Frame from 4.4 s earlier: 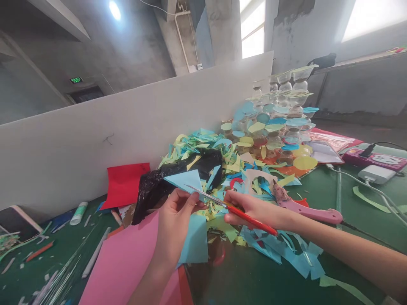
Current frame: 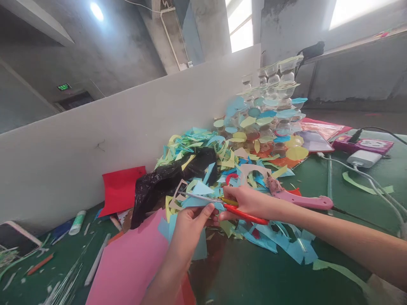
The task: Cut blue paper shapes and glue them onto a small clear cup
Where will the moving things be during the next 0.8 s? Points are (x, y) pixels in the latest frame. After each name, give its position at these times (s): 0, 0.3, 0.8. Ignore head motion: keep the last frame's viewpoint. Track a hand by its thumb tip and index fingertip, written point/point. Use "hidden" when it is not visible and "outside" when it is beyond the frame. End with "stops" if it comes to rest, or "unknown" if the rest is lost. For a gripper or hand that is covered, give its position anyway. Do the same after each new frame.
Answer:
red-handled scissors: (226, 206) (228, 195) (228, 187)
folded light blue paper: (198, 199) (185, 195) (211, 199)
left hand: (216, 204)/(217, 208) (202, 196)/(201, 202) (216, 209)/(219, 210)
right hand: (218, 219)/(233, 206) (220, 206)/(236, 198) (221, 194)/(235, 188)

